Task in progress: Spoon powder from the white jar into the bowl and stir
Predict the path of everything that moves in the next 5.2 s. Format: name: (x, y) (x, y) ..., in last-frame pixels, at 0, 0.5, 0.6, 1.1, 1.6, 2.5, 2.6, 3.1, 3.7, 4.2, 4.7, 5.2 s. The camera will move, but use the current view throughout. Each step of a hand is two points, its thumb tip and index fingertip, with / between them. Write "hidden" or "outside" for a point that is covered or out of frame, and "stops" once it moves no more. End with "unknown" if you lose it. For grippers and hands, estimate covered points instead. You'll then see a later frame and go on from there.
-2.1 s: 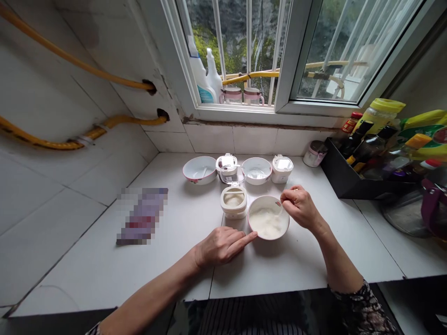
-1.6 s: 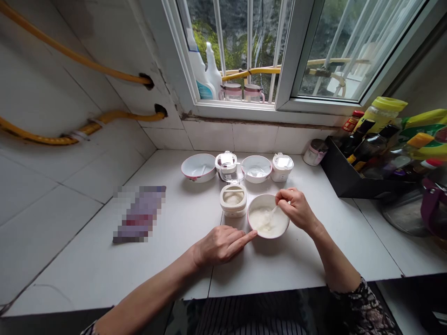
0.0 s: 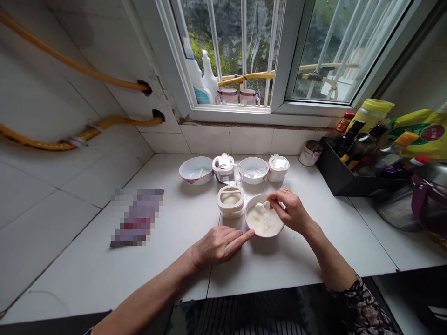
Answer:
small white plastic spoon: (264, 205) (255, 216) (261, 225) (267, 210) (274, 212) (273, 211) (275, 209) (268, 202) (267, 210) (261, 213) (266, 211) (267, 206)
right hand: (271, 200)/(267, 205) (270, 211)/(263, 219) (268, 215)/(265, 226) (274, 205)/(270, 212) (280, 204)/(275, 214) (284, 204)/(275, 213) (286, 204)/(276, 211) (277, 197)/(271, 201) (274, 203)/(269, 211) (271, 204)/(265, 212) (276, 202)/(270, 208) (280, 196)/(275, 199)

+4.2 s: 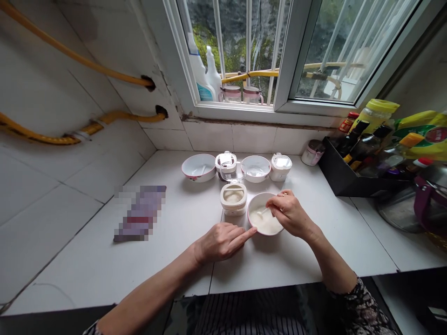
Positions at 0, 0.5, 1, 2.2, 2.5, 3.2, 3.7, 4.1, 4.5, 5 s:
small white plastic spoon: (264, 211) (269, 210) (270, 204) (245, 193) (263, 196) (267, 202) (257, 187) (244, 193) (266, 204) (266, 203)
right hand: (274, 203)/(268, 210) (279, 200)/(273, 206) (284, 194)/(279, 198) (262, 194)/(256, 195) (278, 188)/(275, 190) (280, 192)/(276, 194) (272, 184)/(270, 185) (262, 196)/(257, 197) (278, 194)/(274, 197) (278, 194)/(275, 196)

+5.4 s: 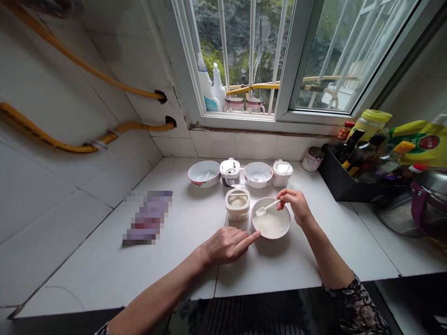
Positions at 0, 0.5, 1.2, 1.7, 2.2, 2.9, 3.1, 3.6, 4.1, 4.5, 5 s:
small white plastic spoon: (267, 207) (253, 193) (269, 207) (268, 210) (270, 204) (249, 198) (256, 196) (270, 214) (267, 215) (269, 210) (254, 192)
right hand: (281, 198)/(278, 199) (268, 196)/(266, 195) (280, 198)/(279, 199) (280, 201)/(277, 202) (283, 196)/(281, 198) (263, 202)/(259, 203) (272, 194)/(271, 194) (280, 204)/(278, 206) (275, 207)/(273, 209) (283, 199)/(281, 200) (269, 194)/(267, 194)

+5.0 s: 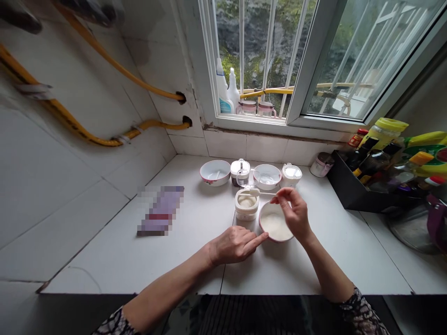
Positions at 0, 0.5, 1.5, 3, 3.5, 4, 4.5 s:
small white plastic spoon: (264, 194) (275, 202) (277, 209) (276, 217) (278, 215) (279, 214) (279, 206)
right hand: (279, 196)/(277, 196) (290, 197)/(289, 198) (292, 201)/(289, 202) (285, 210)/(282, 213) (290, 206)/(287, 207) (290, 205)/(287, 207) (293, 199)/(291, 200)

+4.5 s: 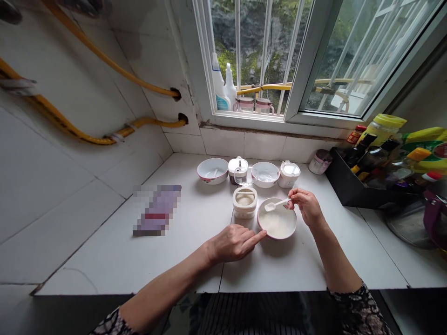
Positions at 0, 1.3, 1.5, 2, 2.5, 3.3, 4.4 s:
small white plastic spoon: (277, 204) (273, 211) (275, 209) (274, 198) (258, 196) (275, 211) (257, 197)
right hand: (291, 197)/(290, 197) (285, 204)/(282, 205) (289, 201)/(286, 202) (288, 194)/(287, 195) (272, 200)/(268, 202) (287, 203)/(284, 204) (270, 203)/(266, 205)

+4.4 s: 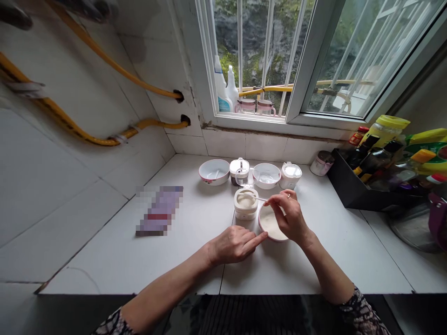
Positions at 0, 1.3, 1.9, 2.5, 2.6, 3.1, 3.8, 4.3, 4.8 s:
small white plastic spoon: (258, 198) (277, 211) (269, 193) (276, 198) (277, 206) (275, 212) stops
right hand: (271, 204)/(267, 206) (291, 202)/(288, 204) (285, 193)/(283, 193) (291, 196)/(289, 196) (291, 200)/(289, 200) (287, 206)/(284, 206) (289, 203)/(286, 205) stops

